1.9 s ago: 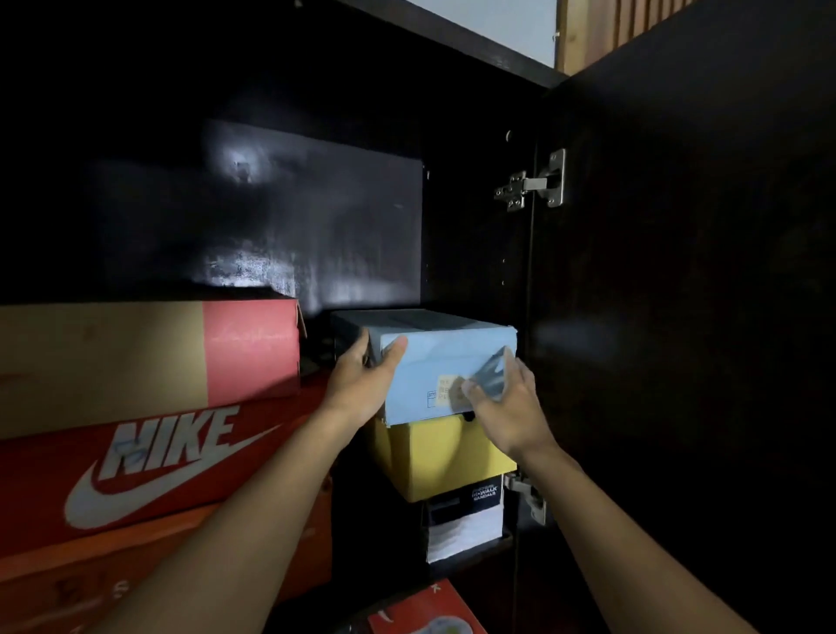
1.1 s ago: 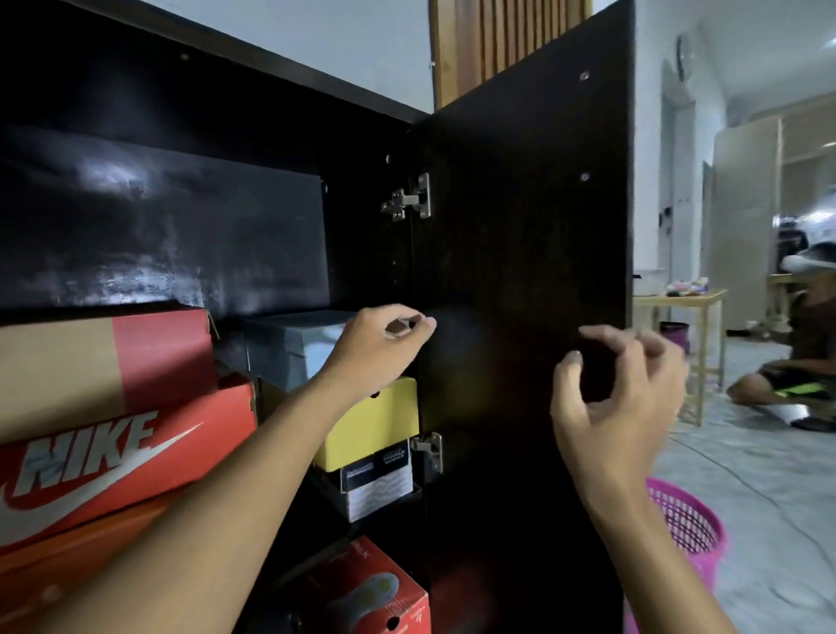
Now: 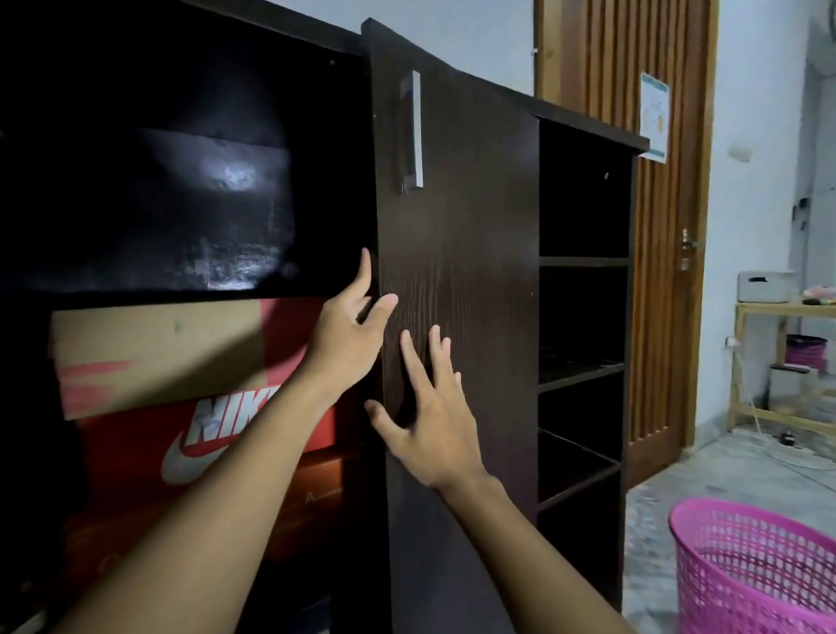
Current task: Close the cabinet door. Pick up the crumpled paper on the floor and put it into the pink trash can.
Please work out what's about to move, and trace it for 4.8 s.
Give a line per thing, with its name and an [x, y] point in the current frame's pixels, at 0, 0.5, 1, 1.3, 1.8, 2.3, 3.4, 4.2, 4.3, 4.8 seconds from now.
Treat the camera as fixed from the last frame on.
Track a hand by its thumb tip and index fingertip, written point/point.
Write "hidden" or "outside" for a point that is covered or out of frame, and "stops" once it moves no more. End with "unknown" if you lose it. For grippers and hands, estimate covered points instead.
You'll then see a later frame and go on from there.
dark cabinet door with silver handle: [460, 346] [446, 339] outside stops
dark cabinet door with silver handle: hidden hidden hidden hidden outside [235, 422] [288, 565] hidden hidden hidden
left hand: [393, 294]/[366, 244] [354, 313]/[341, 278] [182, 349]/[168, 321] unknown
right hand: [367, 402]/[406, 328] [356, 403]/[382, 338] [273, 436]/[257, 419] outside unknown

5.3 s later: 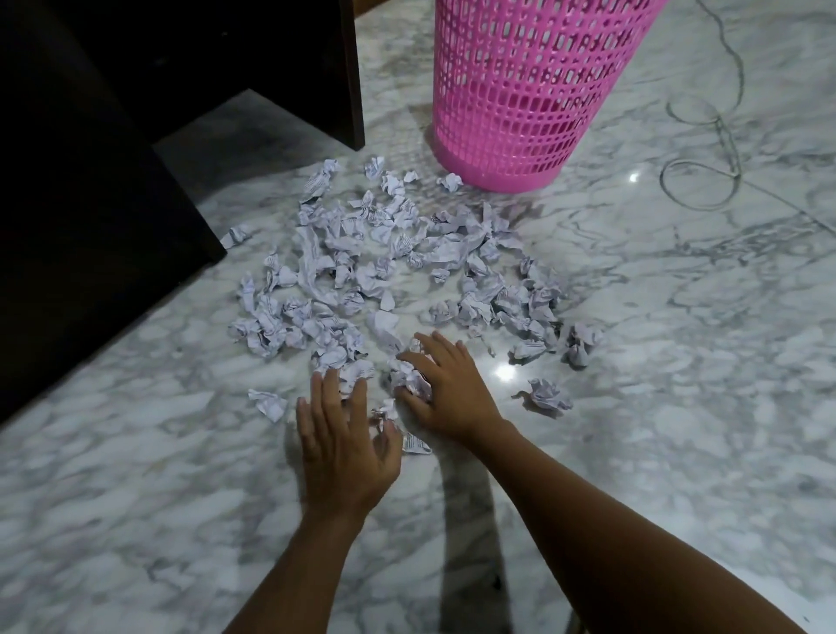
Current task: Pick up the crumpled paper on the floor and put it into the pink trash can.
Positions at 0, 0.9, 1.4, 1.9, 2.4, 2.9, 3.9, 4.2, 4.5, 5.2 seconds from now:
handful of crumpled paper: [359, 399] [386, 397] [394, 393] [280, 388] [320, 378] [376, 385] outside outside outside hidden
handful of crumpled paper: [413, 376] [506, 390] [479, 386] [446, 380] [434, 372] [437, 372] outside outside outside hidden
left hand: [382, 423]/[355, 383] [412, 411]/[390, 377] [403, 399]/[396, 393] [297, 395]/[277, 385] [325, 389]/[316, 373] [378, 402]/[372, 350] outside outside outside outside
right hand: [399, 389]/[400, 360] [508, 401]/[511, 369] [459, 396]/[465, 371] [433, 393]/[433, 358] [422, 386]/[420, 352] [421, 390]/[422, 354] outside outside outside [603, 2]/outside

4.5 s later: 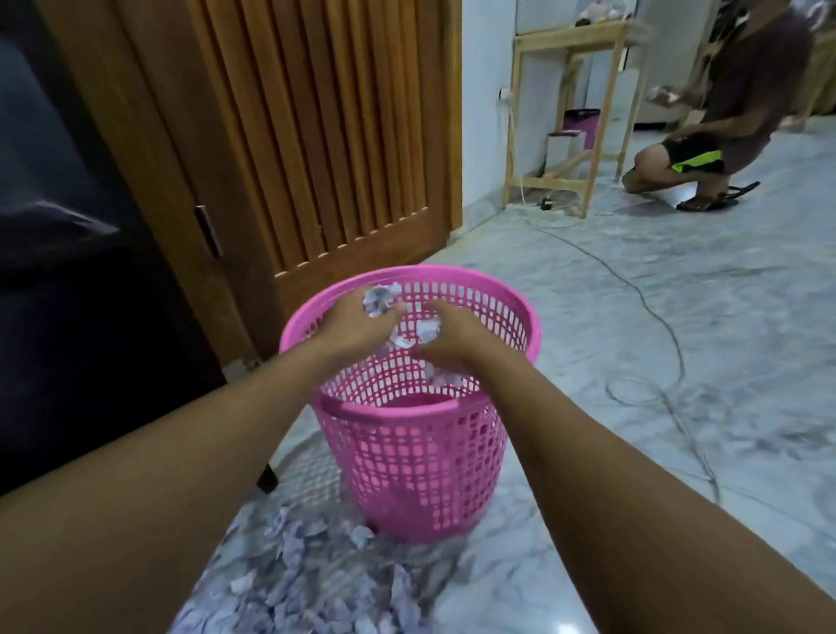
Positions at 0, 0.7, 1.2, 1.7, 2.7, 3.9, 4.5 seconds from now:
left hand: [407, 298]/[397, 298] [347, 432]/[342, 382] outside outside outside outside outside
right hand: [415, 349]/[422, 307] [408, 454]/[418, 422] outside outside outside outside outside

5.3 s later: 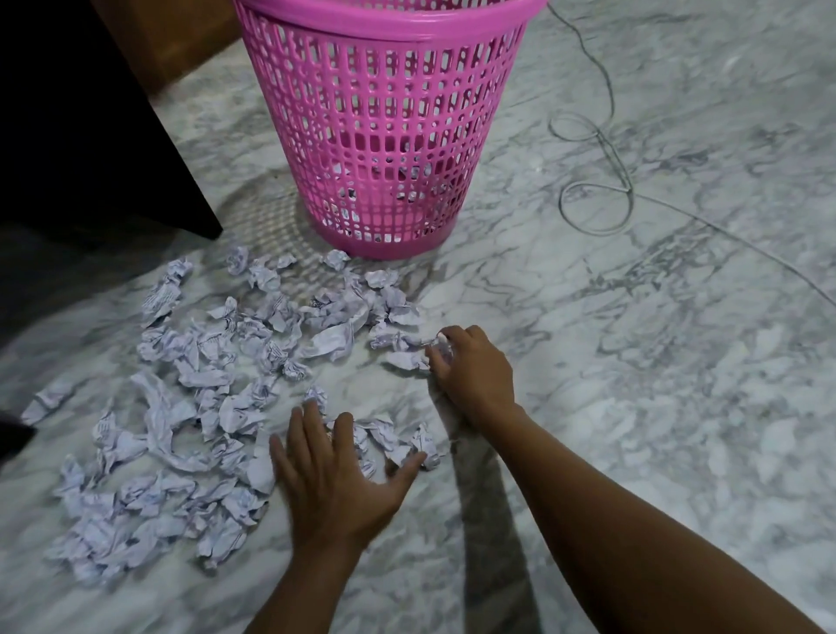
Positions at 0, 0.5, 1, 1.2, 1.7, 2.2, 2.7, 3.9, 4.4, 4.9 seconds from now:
handful of crumpled paper: [366, 442] [407, 418] [410, 439] [401, 443] [384, 419] outside outside hidden hidden hidden
handful of crumpled paper: [443, 348] [579, 433] [547, 482] [490, 460] [449, 445] outside outside hidden hidden hidden
handful of crumpled paper: hidden hidden hidden hidden hidden hidden hidden [230, 439] [242, 437] [264, 418]
handful of crumpled paper: hidden hidden hidden hidden hidden hidden hidden [267, 345] [260, 371] [373, 325]
left hand: [417, 457]/[348, 428] [458, 430]/[391, 397] [415, 444]/[408, 429] [401, 449]/[408, 431] [392, 414]/[391, 405] outside outside [285, 447]/[165, 408] [266, 474]/[242, 451] [270, 464]/[236, 415]
right hand: [431, 347]/[440, 332] [561, 426]/[563, 419] [534, 482]/[539, 468] [473, 459]/[475, 435] [437, 453]/[438, 436] outside outside [253, 367]/[265, 290] [264, 392]/[254, 361] [370, 353]/[375, 330]

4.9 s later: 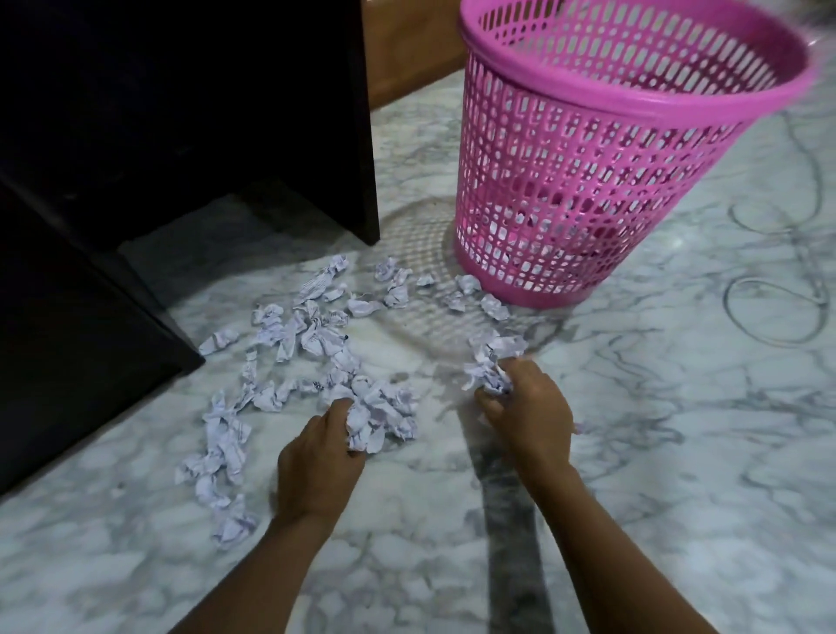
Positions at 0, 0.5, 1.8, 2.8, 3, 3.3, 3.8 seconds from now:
handful of crumpled paper: [372, 418] [414, 400] outside hidden hidden hidden hidden
handful of crumpled paper: [494, 366] [472, 381] outside hidden hidden hidden hidden
handful of crumpled paper: [219, 464] [219, 464] [219, 464] [219, 464] [217, 460] [213, 454] [207, 444]
handful of crumpled paper: hidden hidden hidden hidden hidden [343, 380] [320, 387]
left hand: [364, 462]/[352, 407] [410, 445]/[413, 395] outside [381, 156]/[357, 128] [300, 329]/[232, 308] [292, 435]/[201, 406] [283, 466]/[208, 428]
right hand: [483, 391]/[494, 371] [462, 418]/[479, 398] outside [456, 181]/[456, 165] [406, 335]/[418, 310] [437, 392]/[428, 372] [302, 405]/[312, 385]

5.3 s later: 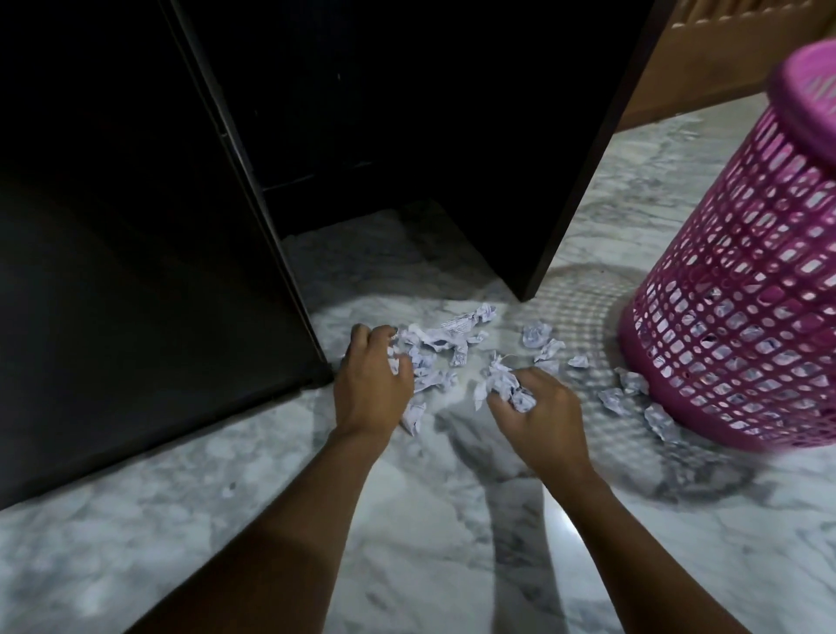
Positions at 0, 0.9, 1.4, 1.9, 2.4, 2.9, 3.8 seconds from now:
handful of crumpled paper: [402, 366] [419, 362] [425, 349] [446, 349] [471, 346] outside hidden
handful of crumpled paper: [506, 386] [460, 355] [473, 364] [476, 373] [509, 364] outside hidden
left hand: [401, 357]/[394, 334] [455, 390]/[405, 359] [460, 379]/[387, 329] [453, 374]/[430, 352] [464, 363]/[449, 380] [707, 47]/[710, 109] outside
right hand: [496, 389]/[500, 389] [447, 367]/[453, 341] [465, 377]/[471, 355] [470, 381]/[474, 366] [494, 364]/[502, 365] outside/[805, 0] outside

